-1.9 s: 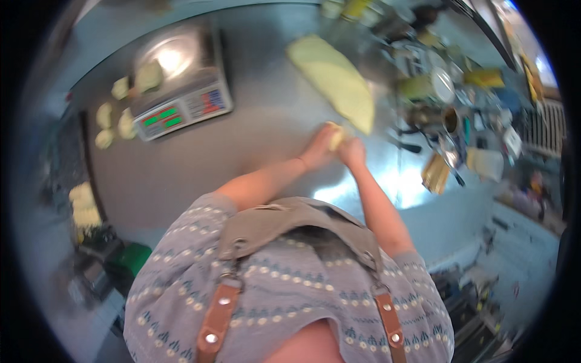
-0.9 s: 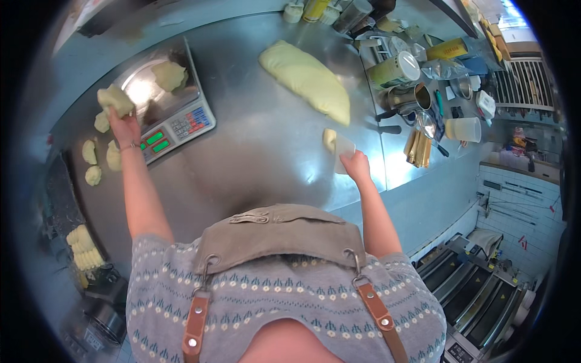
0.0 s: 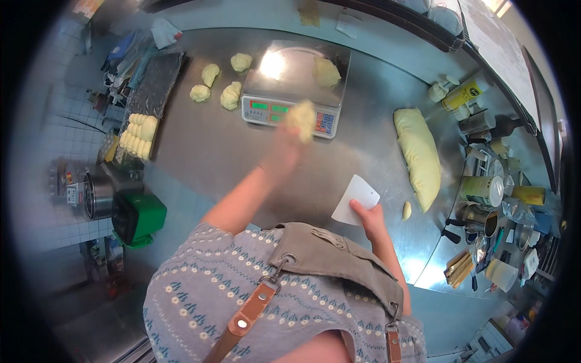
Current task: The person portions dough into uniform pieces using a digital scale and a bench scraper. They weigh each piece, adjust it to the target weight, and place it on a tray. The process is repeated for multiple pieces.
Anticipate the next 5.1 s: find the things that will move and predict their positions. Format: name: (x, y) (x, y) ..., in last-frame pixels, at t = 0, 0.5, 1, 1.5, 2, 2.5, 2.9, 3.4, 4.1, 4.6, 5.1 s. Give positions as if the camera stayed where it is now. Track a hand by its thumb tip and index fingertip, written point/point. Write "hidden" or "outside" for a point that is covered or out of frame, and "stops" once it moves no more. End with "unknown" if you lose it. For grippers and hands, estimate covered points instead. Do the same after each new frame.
white plastic bench scraper: (356, 200) (381, 217) (359, 208) (364, 235) (392, 214) (327, 185) (323, 181) (346, 206) (348, 205) (328, 189) (327, 178)
lump of dough: (302, 121) (283, 77) (283, 77) (283, 77) (281, 71) (314, 181) (304, 147) (298, 69) (298, 69) (302, 86) (303, 138)
lump of dough: (327, 73) (336, 69) (194, 114) (199, 126) stops
left hand: (300, 130)/(304, 108) (340, 77)/(337, 56) (195, 108)/(182, 106) (253, 112)/(240, 102) (285, 65)/(279, 58) (310, 190)/(317, 176) (296, 143)/(299, 129) (275, 191)/(272, 182) (297, 121)/(295, 115) (297, 90)/(294, 79) (292, 148)/(295, 127)
right hand: (354, 201)/(355, 194) (380, 215)/(387, 210) (354, 208)/(361, 201) (360, 236)/(367, 233) (398, 226)/(396, 220) (330, 188)/(332, 187) (323, 185)/(329, 186) (343, 206)/(345, 203) (346, 204)/(348, 204) (326, 187)/(330, 189) (327, 178)/(324, 178)

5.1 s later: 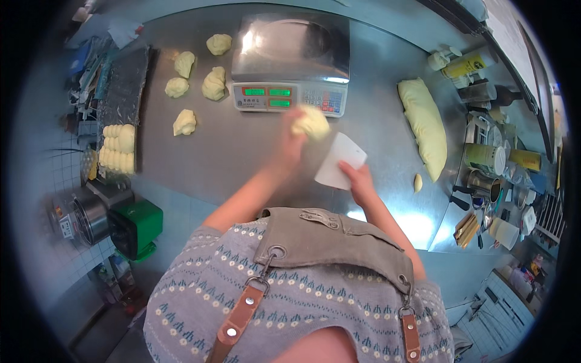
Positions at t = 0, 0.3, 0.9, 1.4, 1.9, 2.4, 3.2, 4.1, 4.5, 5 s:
white plastic bench scraper: (340, 161) (365, 187) (372, 192) (373, 187) (375, 187) (382, 216) (417, 189) (440, 115) (409, 87) (402, 82)
lump of dough: (311, 123) (292, 40) (292, 40) (293, 39) (180, 102) (160, 116) stops
tiny dough scrap: (333, 160) (333, 160) (333, 160) (333, 160) (333, 160) (333, 160) (356, 159) hidden hidden hidden
left hand: (302, 136)/(302, 112) (294, 85)/(292, 68) (301, 189)/(298, 161) (302, 47)/(289, 24) (164, 108)/(174, 94) (216, 131)/(211, 127) (355, 164)/(356, 156) (337, 155)/(336, 140) (405, 100)/(397, 80) (386, 113)/(378, 100)
right hand: (342, 161)/(336, 161) (364, 188)/(369, 185) (372, 190)/(376, 187) (375, 185)/(374, 183) (376, 186)/(375, 188) (380, 217)/(384, 215) (418, 188)/(418, 183) (446, 131)/(449, 126) (412, 91)/(414, 89) (405, 86)/(403, 82)

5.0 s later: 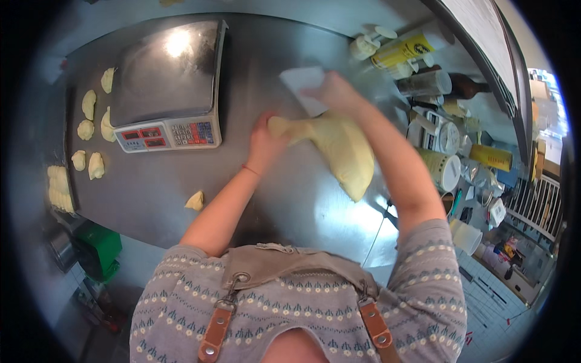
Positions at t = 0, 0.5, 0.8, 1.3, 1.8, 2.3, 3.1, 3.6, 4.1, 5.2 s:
white plastic bench scraper: (304, 88) (321, 116) (344, 123) (319, 163) (347, 172) (341, 170) (318, 226) (371, 225) (347, 212) (237, 231)
large slab of dough: (343, 152) (337, 142) (342, 139) (344, 128) stops
long strip of dough: hidden hidden (277, 156) (290, 164) (294, 172) (293, 181) (287, 179) (280, 205) (274, 195) (274, 195)
left hand: (286, 130)/(275, 115) (286, 118)/(282, 107) (236, 152)/(228, 137) (304, 195)/(310, 179) (334, 200)/(346, 184) (275, 201)/(282, 188) (250, 167)/(250, 154) (212, 230)/(213, 218) (207, 183)/(201, 173) (181, 205)/(181, 187)
right hand: (307, 93)/(308, 86) (321, 127)/(329, 127) (344, 135)/(348, 130) (324, 171)/(331, 168) (351, 180)/(358, 178) (339, 179)/(349, 176) (314, 226)/(324, 211) (368, 228)/(373, 217) (345, 218)/(349, 216) (231, 234)/(239, 229)

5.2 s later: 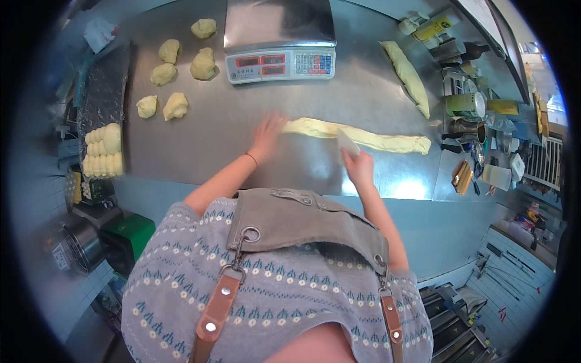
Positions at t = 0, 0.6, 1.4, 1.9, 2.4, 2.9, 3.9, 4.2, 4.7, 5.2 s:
white plastic bench scraper: (347, 147) (292, 125) (328, 140) (320, 132) (341, 149) (335, 145) (300, 127) stops
long strip of dough: (354, 136) (354, 138) (374, 135) stops
small lump of dough: hidden (283, 134) (287, 24) (287, 24) (287, 24) (288, 27) (287, 114) (314, 71) (342, 69) (304, 18)
small lump of dough: hidden hidden hidden (296, 113) (267, 7) (257, 10) stops
left hand: (278, 139)/(285, 116) (284, 139)/(286, 125) (296, 80)/(297, 59) (292, 116)/(294, 103) (272, 30)/(274, 11) (286, 30)/(291, 16) (285, 114)/(283, 107) (292, 47)/(294, 44) (331, 58)/(336, 51) (263, 23)/(266, 12)
right hand: (343, 150)/(347, 147) (292, 130)/(296, 128) (325, 140)/(331, 138) (321, 130)/(323, 129) (338, 147)/(341, 146) (333, 145)/(336, 144) (301, 125)/(305, 126) (301, 128)/(308, 131) stops

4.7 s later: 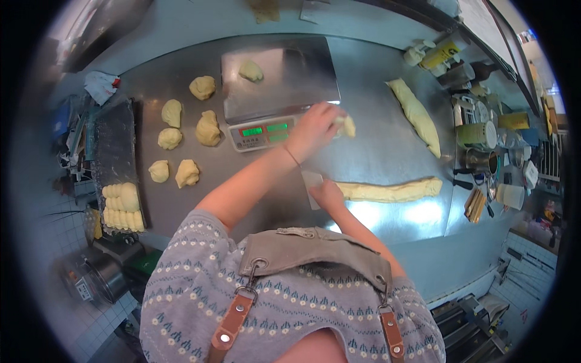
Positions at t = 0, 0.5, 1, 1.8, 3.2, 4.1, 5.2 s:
white plastic bench scraper: (313, 188) (312, 188) (312, 178) (300, 175) (329, 112) (354, 197) (362, 202)
small lump of dough: (346, 126) (299, 70) (299, 70) (299, 70) (228, 94) (242, 93) (240, 93)
small lump of dough: (251, 71) (252, 72) (288, 178) (295, 177) (302, 84) stops
left hand: (332, 122)/(336, 114) (256, 85)/(258, 72) (288, 188)/(291, 168) (290, 187)/(295, 179) (223, 91)/(229, 89) (239, 101)/(230, 90) (315, 172)/(316, 167)
right hand: (311, 189)/(320, 190) (311, 188)/(320, 189) (316, 185)/(322, 185) (306, 181)/(309, 180) (332, 109)/(335, 105) (353, 197)/(355, 193) (362, 205)/(365, 201)

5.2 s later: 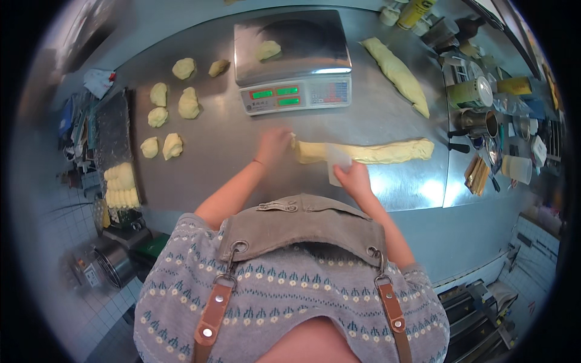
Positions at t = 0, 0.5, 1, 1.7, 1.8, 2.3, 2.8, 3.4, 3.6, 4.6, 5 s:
white plastic bench scraper: (338, 163) (324, 159) (322, 158) (358, 155) (363, 160) (340, 151) (299, 149) (304, 156) (316, 153) (301, 157) (303, 157)
small lump of dough: (268, 50) (268, 50) (268, 50) (268, 50) (263, 50) (292, 135) (287, 148) (255, 46) (255, 46) (246, 43) hidden
small lump of dough: hidden hidden (308, 154) (289, 53) (305, 50) (305, 50) (305, 50) (312, 55) (289, 156) (294, 46) (294, 46)
left hand: (289, 136)/(290, 131) (307, 156)/(308, 143) (300, 166)/(301, 150) (297, 67)/(284, 45) (306, 57)/(291, 34) (292, 136)/(291, 118) (285, 151)/(285, 140) (305, 66)/(312, 55) (280, 156)/(295, 141) (272, 51)/(276, 32) (204, 24)/(201, 23)
right hand: (337, 165)/(342, 163) (322, 164)/(329, 160) (321, 157)/(325, 155) (355, 155)/(355, 152) (361, 161)/(363, 158) (338, 159)/(344, 158) (304, 155)/(308, 153) (305, 155)/(312, 153) (316, 154)/(323, 151) (301, 157)/(311, 157) (303, 157)/(312, 155)

